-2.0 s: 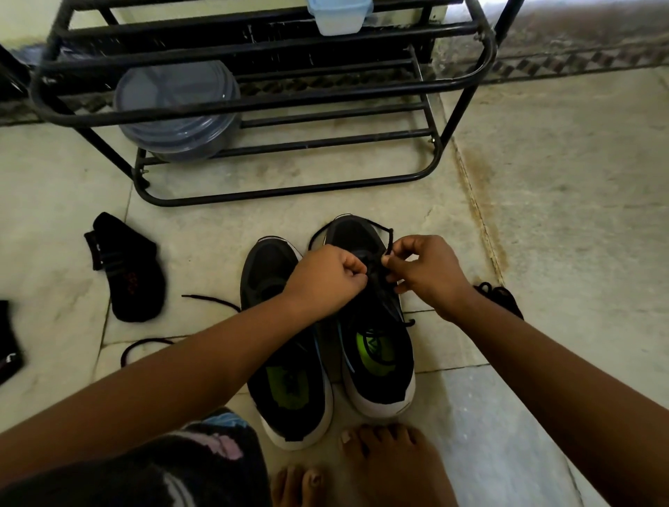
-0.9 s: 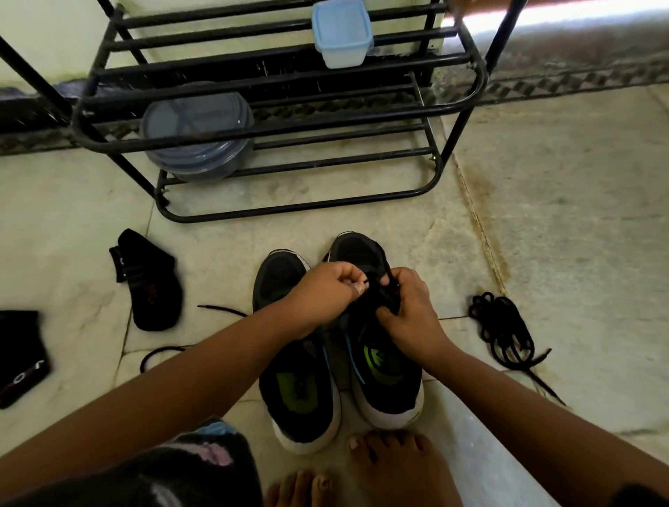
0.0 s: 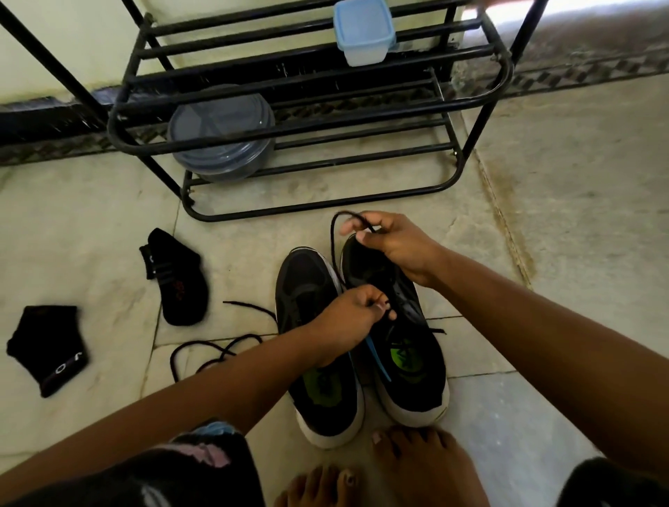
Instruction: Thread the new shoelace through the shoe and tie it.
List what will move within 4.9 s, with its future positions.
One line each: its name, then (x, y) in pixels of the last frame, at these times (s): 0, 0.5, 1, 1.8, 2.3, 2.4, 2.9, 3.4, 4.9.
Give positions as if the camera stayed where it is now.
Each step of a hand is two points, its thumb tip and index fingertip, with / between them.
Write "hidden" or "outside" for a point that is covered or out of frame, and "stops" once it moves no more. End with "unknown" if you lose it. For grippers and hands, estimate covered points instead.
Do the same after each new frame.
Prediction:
black shoelace: (361, 221) (356, 279) (354, 308) (364, 293) (349, 296) (349, 279) (341, 299) (315, 289) (363, 285)
left hand: (383, 303)/(388, 309) (338, 266)/(348, 265) (351, 308)/(343, 304) (361, 266)/(351, 299) (329, 281)/(315, 296) (336, 262)/(323, 270) (322, 237)/(335, 248) (296, 244)/(314, 239) (355, 268)/(363, 277)
right hand: (359, 237)/(341, 230) (410, 321)/(403, 279) (417, 317)/(402, 277) (415, 315)/(404, 269) (414, 316)/(402, 270) (413, 316)/(400, 270) (407, 315)/(398, 280) (406, 315)/(398, 278) (401, 317)/(392, 285)

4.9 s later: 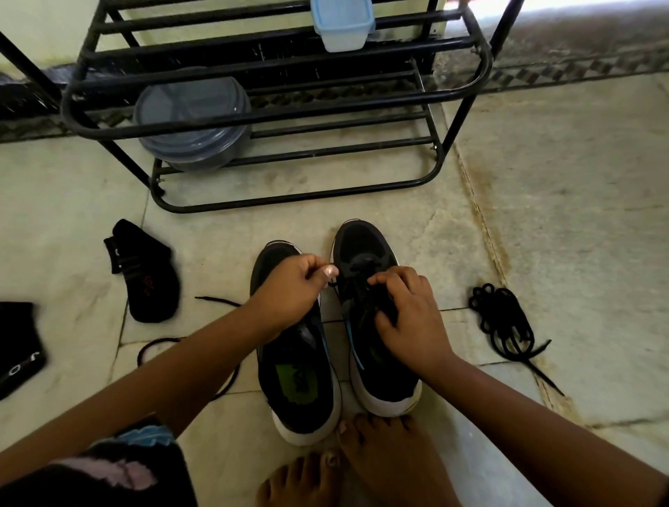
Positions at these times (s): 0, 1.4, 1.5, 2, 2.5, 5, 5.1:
black shoelace: (341, 281) (366, 282) (366, 282) (362, 284) (363, 286) (409, 286) (406, 289)
left hand: (332, 263)/(340, 273) (364, 272)/(365, 273) (362, 270)/(363, 272) (356, 283)/(360, 281) (358, 284)/(355, 276) (365, 312)/(346, 258) (364, 309)/(346, 260)
right hand: (379, 313)/(370, 280) (382, 304)/(367, 283) (383, 305)/(367, 284) (382, 304)/(367, 283) (380, 302)/(366, 284) (384, 315)/(384, 312) unknown

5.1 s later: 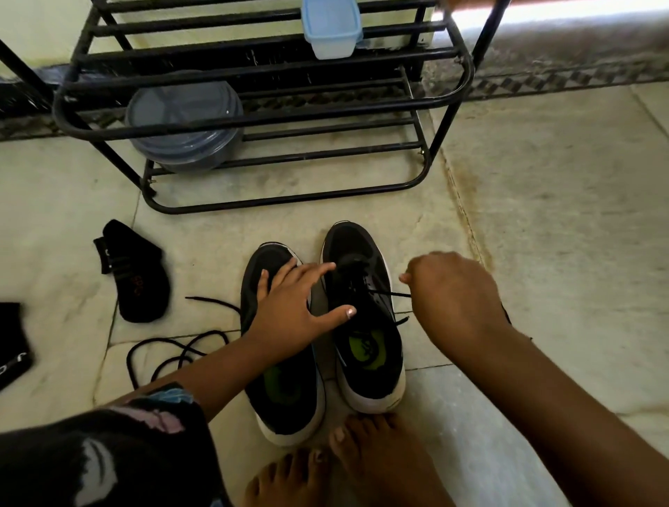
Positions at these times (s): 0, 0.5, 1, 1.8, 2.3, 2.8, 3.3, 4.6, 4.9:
black sneaker with green insole: (365, 316) (359, 315) (354, 317) (344, 319) (352, 320) stops
black shoelace: (395, 290) (356, 324) (255, 248) (319, 314) (388, 220) (343, 220) (346, 265) (367, 253) (365, 253)
left hand: (352, 308)/(335, 260) (351, 326)/(355, 324) (251, 257)/(256, 285) (244, 335)/(229, 362) (270, 293)/(250, 326) (300, 210)/(319, 216) (288, 211)/(305, 205) (347, 290)/(353, 281) (345, 293)/(355, 279)

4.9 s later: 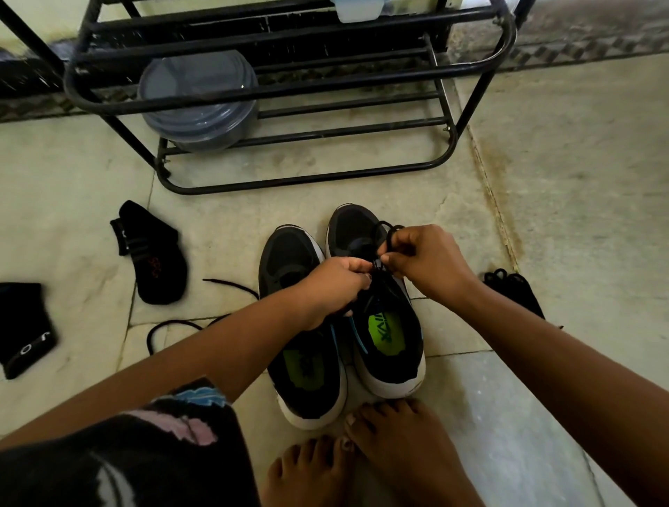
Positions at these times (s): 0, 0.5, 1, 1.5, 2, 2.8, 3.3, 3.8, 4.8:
black sneaker with green insole: (376, 301) (377, 302) (377, 302) (377, 302) (376, 303) (376, 304) (375, 302) (369, 306) (379, 280)
black shoelace: (389, 235) (387, 240) (392, 255) (392, 257) (325, 247) (329, 250) (336, 276) (304, 226) (332, 248)
left hand: (368, 277)/(378, 263) (369, 278)/(382, 269) (374, 278)/(377, 272) (372, 277)/(379, 279) (292, 222)/(296, 220) (319, 224)/(338, 237) (320, 248)/(324, 272) (294, 222)/(312, 230) (329, 197)/(343, 199)
right hand: (384, 254)/(379, 255) (372, 269)/(373, 267) (395, 312)/(376, 270) (401, 313)/(385, 267) (398, 309)/(385, 253) (401, 307)/(382, 260) (403, 304)/(379, 262) (373, 298)/(359, 292) (348, 325)/(326, 313)

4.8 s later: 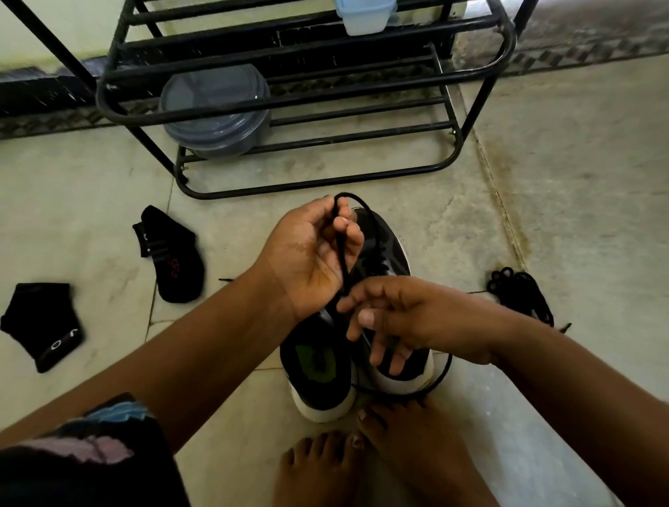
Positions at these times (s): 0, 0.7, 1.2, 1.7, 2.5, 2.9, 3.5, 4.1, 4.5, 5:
black sneaker with green insole: (385, 275) (377, 300) (379, 301) (379, 296) (377, 296) (377, 295) (374, 294) (369, 291) (367, 277) (367, 301)
black shoelace: (341, 246) (360, 289) (353, 261) (350, 259) (367, 270) (374, 270) (367, 271) (363, 281) (354, 282) (366, 282)
left hand: (338, 198)/(350, 199) (339, 271)/(330, 206) (336, 255)/(342, 252) (336, 259)/(341, 253) (365, 278)/(362, 276) (373, 274)/(373, 269) (363, 290)/(374, 285) (353, 285)/(342, 296) (347, 285)/(348, 290) (354, 277)/(338, 256)
right hand: (356, 317)/(335, 307) (397, 299)/(389, 315) (377, 288)/(387, 313) (376, 293)/(393, 312) (373, 296)/(390, 318) (369, 299)/(390, 320) (365, 301)/(382, 324) (353, 317)/(349, 329) (350, 295)/(347, 284) (372, 287)/(366, 295)

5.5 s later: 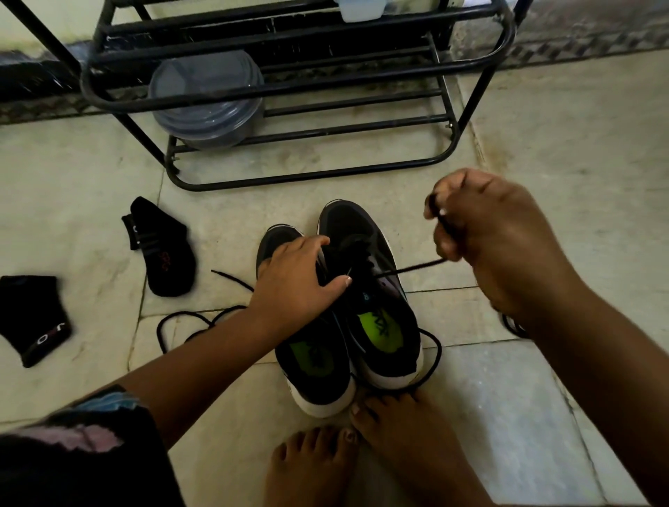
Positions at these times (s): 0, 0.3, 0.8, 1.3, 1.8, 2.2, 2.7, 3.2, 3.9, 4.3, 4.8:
black shoelace: (416, 267) (403, 300) (380, 345) (348, 292) (359, 291) (380, 253) (376, 241) (412, 267) (432, 238) (406, 253) (397, 246)
left hand: (350, 271)/(327, 231) (351, 272)/(327, 234) (372, 309)/(375, 307) (310, 279)/(281, 310) (252, 326)/(240, 342) (335, 336)/(337, 310) (317, 206)/(331, 211) (394, 280)/(355, 256) (306, 244)/(275, 247) (365, 272)/(374, 271) (365, 275)/(376, 280)
right hand: (441, 195)/(436, 202) (394, 343)/(391, 354) (381, 385)/(376, 403) (394, 299)/(413, 286) (401, 288)/(410, 291) (384, 239)/(385, 255) (431, 280)/(426, 294) (416, 291)/(424, 317) (433, 253)/(419, 255) (400, 271)/(391, 270) (396, 261)/(388, 264)

